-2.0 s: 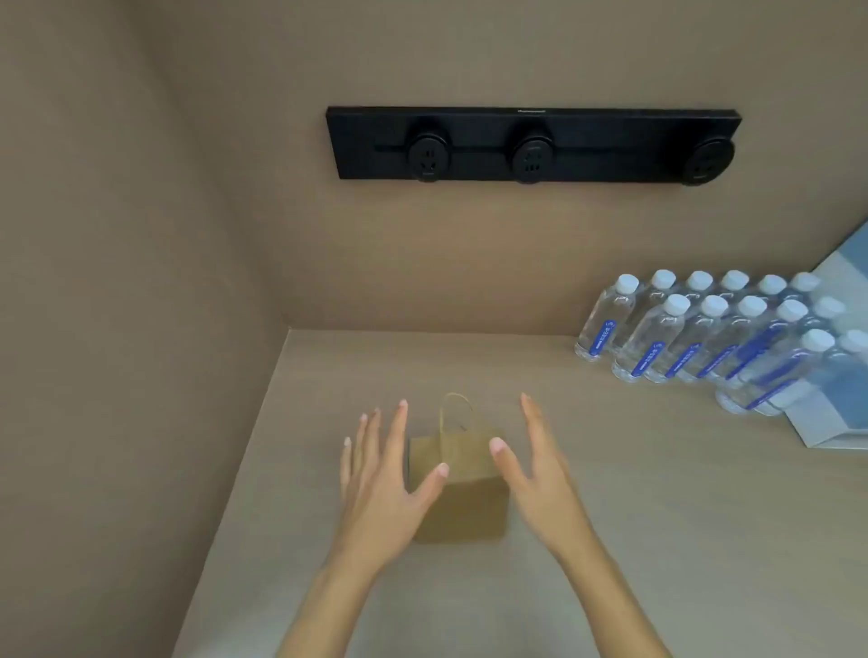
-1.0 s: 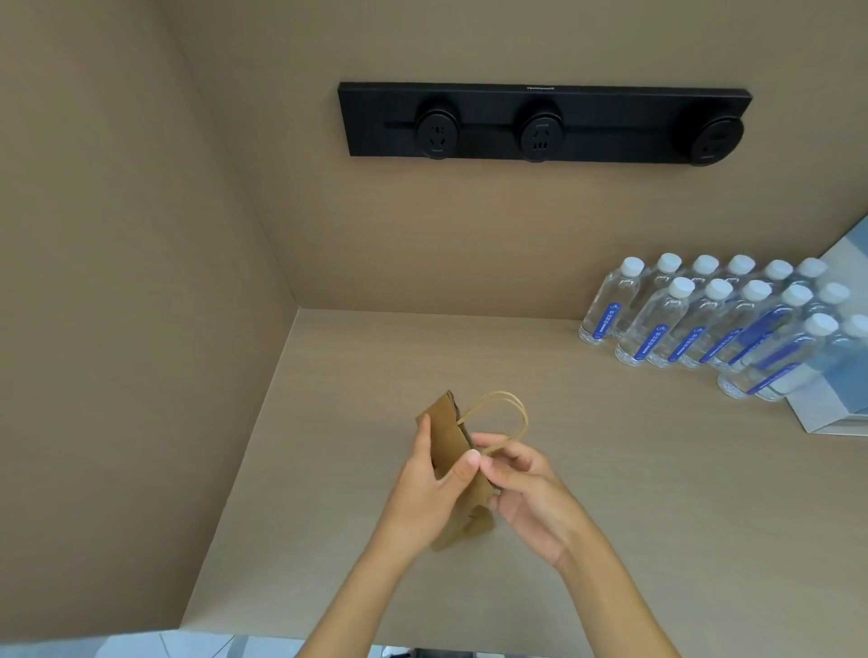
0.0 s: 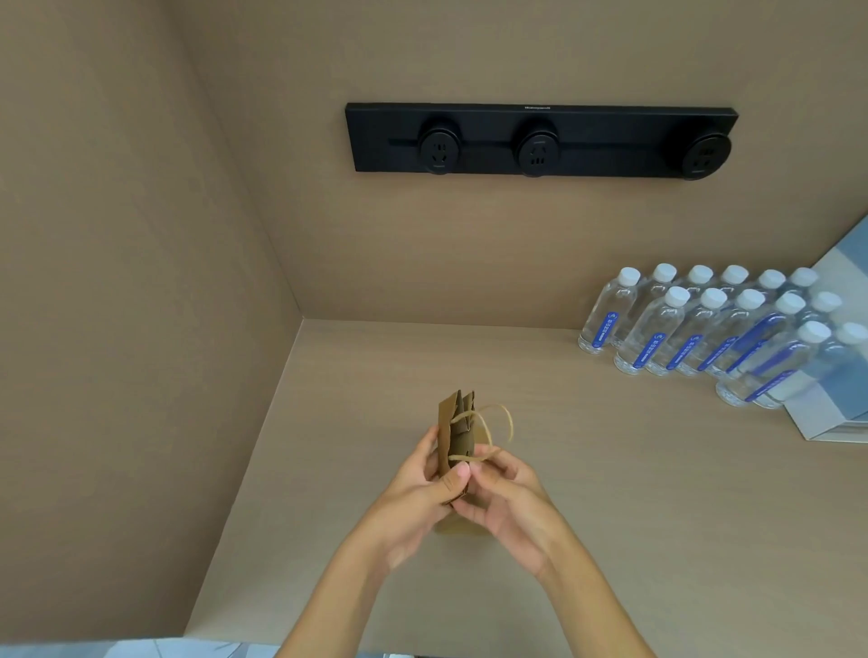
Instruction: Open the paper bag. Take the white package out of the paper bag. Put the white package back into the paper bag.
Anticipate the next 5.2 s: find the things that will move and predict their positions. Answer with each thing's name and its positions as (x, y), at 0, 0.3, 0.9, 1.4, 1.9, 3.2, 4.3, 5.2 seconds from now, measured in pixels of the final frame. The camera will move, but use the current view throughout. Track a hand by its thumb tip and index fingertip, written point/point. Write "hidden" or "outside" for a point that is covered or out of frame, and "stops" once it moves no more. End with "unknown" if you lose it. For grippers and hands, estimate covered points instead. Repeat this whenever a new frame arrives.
brown paper bag with handles: (460, 459) (461, 465) (462, 462) (472, 462) (507, 471) (474, 460) stops
flat white package: hidden hidden (462, 474) (462, 474) (486, 491) (501, 324) (501, 353) (453, 478)
left hand: (480, 470)/(468, 423) (431, 466)/(442, 469) (391, 430)/(423, 423) (422, 479)/(437, 413) (443, 505)/(467, 418) (484, 313)/(490, 320) (474, 343)/(481, 346) (435, 494)/(448, 413)
right hand: (465, 470)/(464, 452) (474, 468)/(484, 425) (482, 481)/(489, 439) (526, 465)/(519, 480) (491, 472)/(489, 482) (513, 244)/(504, 231) (522, 328)/(508, 318) (455, 470)/(457, 476)

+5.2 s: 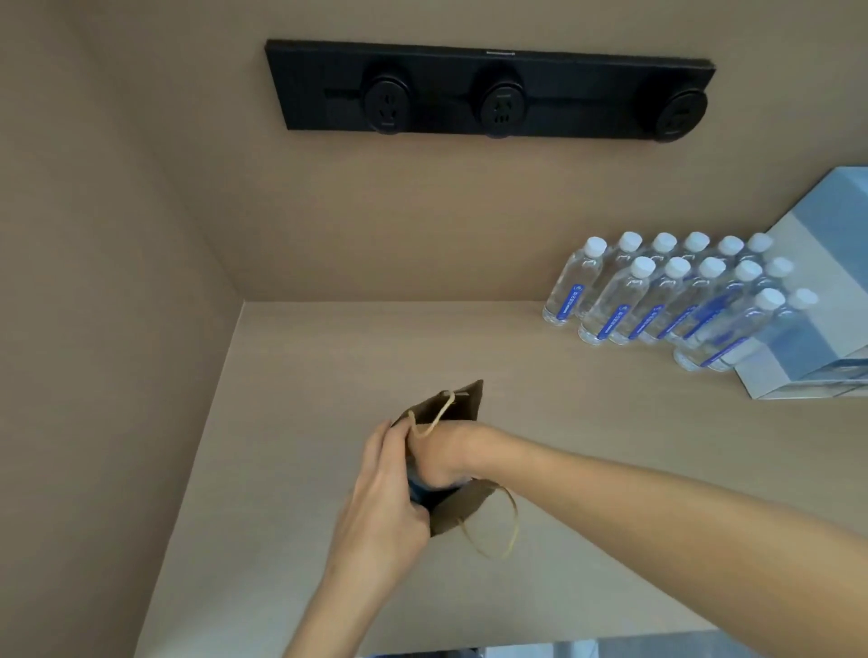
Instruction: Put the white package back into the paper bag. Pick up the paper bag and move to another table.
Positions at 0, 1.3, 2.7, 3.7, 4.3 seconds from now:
brown paper bag with handles: (450, 464) (443, 463) (450, 453) (446, 455) (456, 484)
left hand: (402, 504)/(413, 414) (399, 507)/(408, 412) (414, 494)/(423, 397) (394, 422)/(381, 383) (425, 476)/(418, 471)
right hand: (423, 475)/(425, 478) (422, 474)/(418, 463) (453, 468)/(450, 475) (542, 396)/(519, 387) (479, 462)/(480, 448)

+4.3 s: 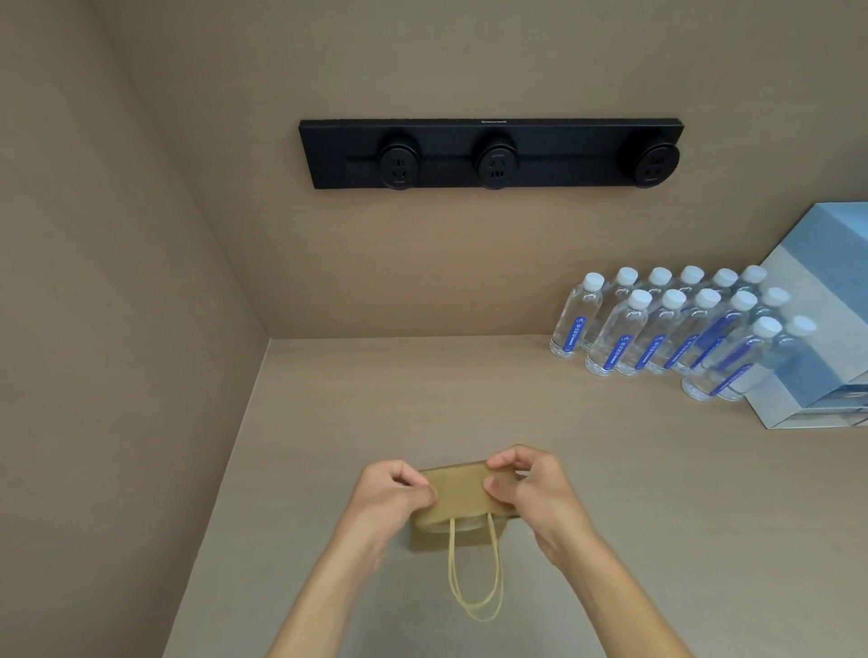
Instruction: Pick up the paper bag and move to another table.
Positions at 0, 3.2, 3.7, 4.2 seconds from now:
brown paper bag with handles: (462, 502) hidden outside outside

